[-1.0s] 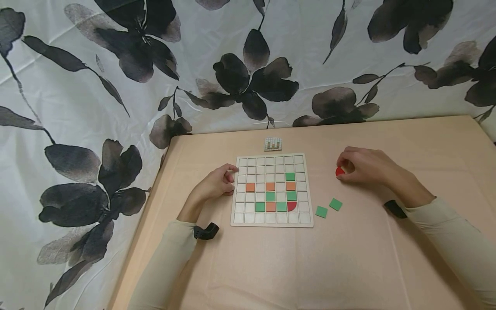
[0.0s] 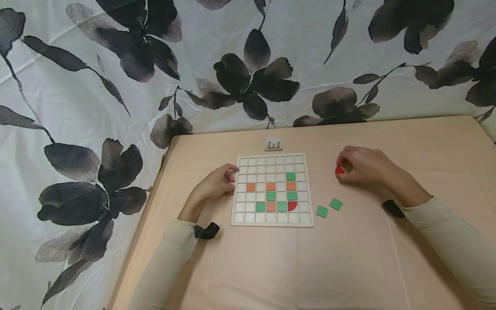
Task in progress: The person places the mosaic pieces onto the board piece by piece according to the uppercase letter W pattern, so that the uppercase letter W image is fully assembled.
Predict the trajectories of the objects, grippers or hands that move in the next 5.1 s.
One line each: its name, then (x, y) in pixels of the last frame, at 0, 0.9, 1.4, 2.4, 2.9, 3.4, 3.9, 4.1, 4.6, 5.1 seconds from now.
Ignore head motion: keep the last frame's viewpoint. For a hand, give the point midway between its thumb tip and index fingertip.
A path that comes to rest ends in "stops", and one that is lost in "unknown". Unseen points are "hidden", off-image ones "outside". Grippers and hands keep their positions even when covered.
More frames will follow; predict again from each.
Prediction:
red quarter-circle tile: (339, 171) (328, 170) (311, 167) (271, 184) (259, 195) (251, 202) (250, 206) stops
right hand: (340, 171) (328, 171) (310, 169) (269, 186) (256, 198) (249, 204) (249, 207) (250, 208) (249, 208) (255, 202)

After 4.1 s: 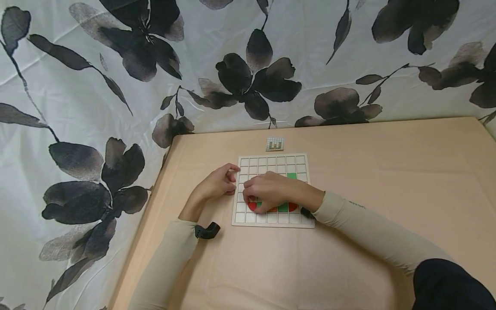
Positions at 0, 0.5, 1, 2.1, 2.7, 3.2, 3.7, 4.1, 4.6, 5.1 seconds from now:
green square tile: (323, 213) (323, 213) (323, 213) (323, 213) (323, 213) (322, 212) (324, 210) (323, 207) (319, 197) (310, 189)
right hand: (252, 207) (251, 208) (257, 201) (309, 201) (322, 214) (323, 215) (324, 214) (324, 210) (320, 200) (310, 191)

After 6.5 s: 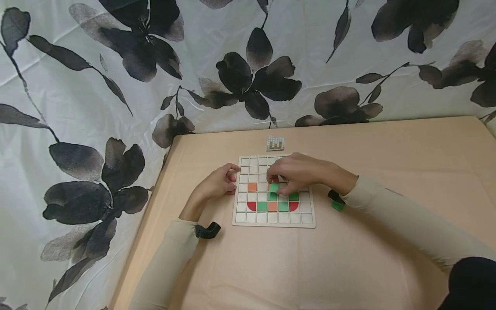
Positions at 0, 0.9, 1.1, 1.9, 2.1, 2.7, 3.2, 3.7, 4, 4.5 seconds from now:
green square tile: (274, 188) (257, 194) (256, 195) stops
right hand: (273, 189) (256, 194) (256, 195) (251, 197) (252, 196) (269, 192) (297, 194) (321, 201) (331, 204) (340, 205)

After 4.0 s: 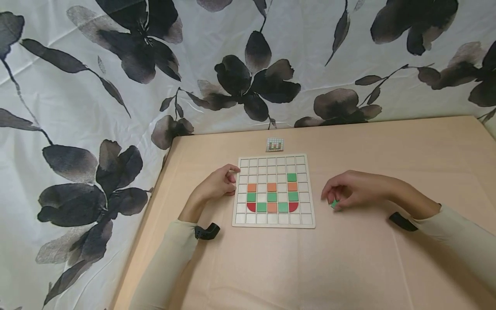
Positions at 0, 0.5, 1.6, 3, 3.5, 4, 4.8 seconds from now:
green square tile: (336, 205) (336, 205) (337, 205) (334, 196) (331, 188) (321, 184) (298, 176)
right hand: (329, 207) (338, 207) (338, 207) (336, 198) (332, 190) (321, 186) (298, 178)

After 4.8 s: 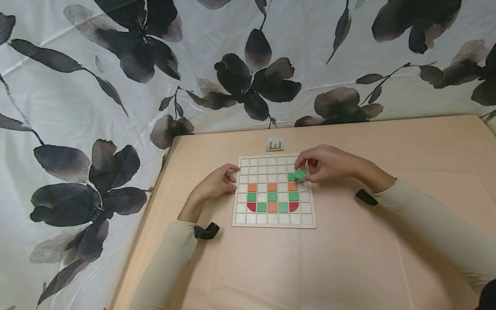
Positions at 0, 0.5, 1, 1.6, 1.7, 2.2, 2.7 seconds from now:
green square tile: (300, 175) (284, 172) (271, 172) (258, 175) (257, 176) (253, 179) (253, 178)
right hand: (299, 176) (283, 174) (269, 174) (257, 177) (256, 177) (253, 179) (251, 178)

